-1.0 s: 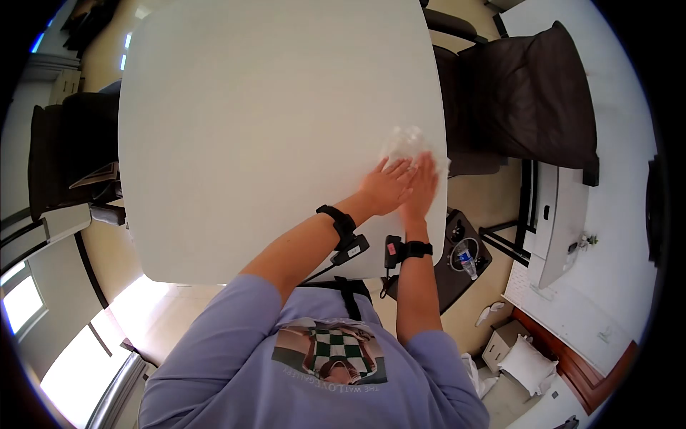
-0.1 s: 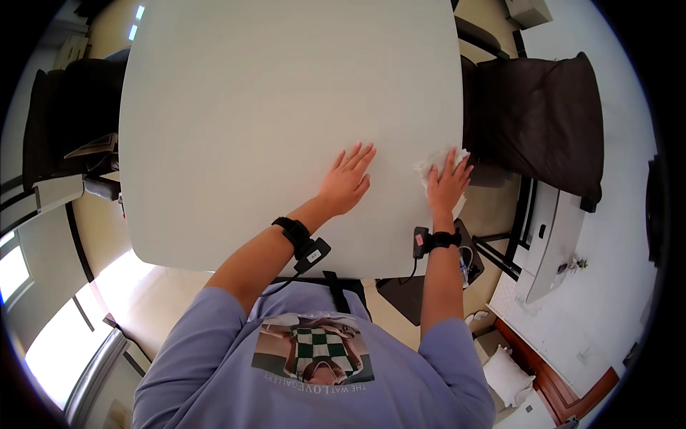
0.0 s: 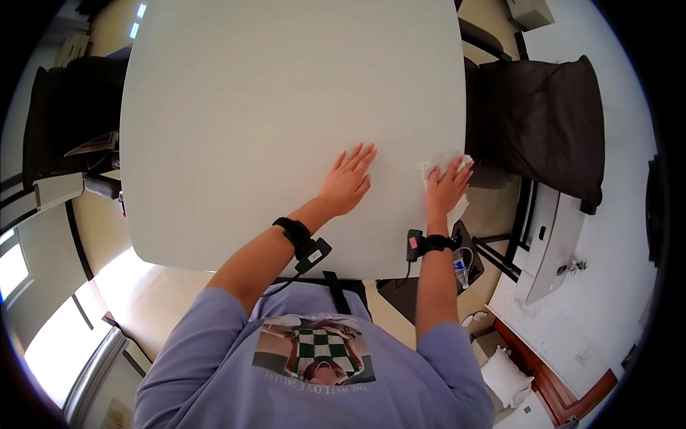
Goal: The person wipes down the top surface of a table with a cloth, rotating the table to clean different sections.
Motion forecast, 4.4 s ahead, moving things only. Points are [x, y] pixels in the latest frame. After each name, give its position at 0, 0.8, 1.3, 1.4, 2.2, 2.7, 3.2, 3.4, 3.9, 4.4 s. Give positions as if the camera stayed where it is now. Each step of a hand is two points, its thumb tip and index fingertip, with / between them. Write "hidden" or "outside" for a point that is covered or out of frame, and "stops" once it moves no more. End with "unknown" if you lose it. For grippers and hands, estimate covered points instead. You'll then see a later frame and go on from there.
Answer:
white wiping cloth: [446, 179] [300, 140] [163, 136] [147, 141] [141, 137] [238, 99] [367, 102] [406, 116] [459, 142] [438, 113]
left hand: [366, 176]/[374, 149] [219, 168]/[217, 140] [136, 185]/[126, 166] [127, 194]/[118, 176] [129, 210]/[119, 192] [152, 203]/[144, 182] [210, 176]/[208, 150] [238, 167]/[237, 140] unknown
right hand: [437, 167]/[460, 156] [276, 126]/[299, 105] [145, 141]/[150, 117] [130, 150]/[132, 127] [137, 148]/[127, 134] [229, 107]/[220, 84] [348, 108]/[348, 81] [390, 116]/[396, 92] [461, 128]/[472, 126] [416, 81]/[435, 73]

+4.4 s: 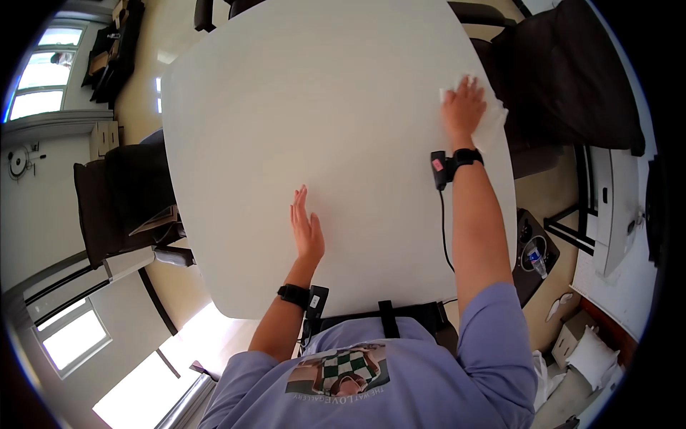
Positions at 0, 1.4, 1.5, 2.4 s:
white wiping cloth: [476, 114] [211, 271] [228, 292] [183, 372]
left hand: [313, 214]/[307, 188] [199, 305]/[187, 298] [201, 315]/[189, 309] [195, 384]/[192, 373]
right hand: [444, 89]/[459, 74] [219, 299]/[208, 295] [239, 316]/[229, 314] [165, 358]/[162, 363]

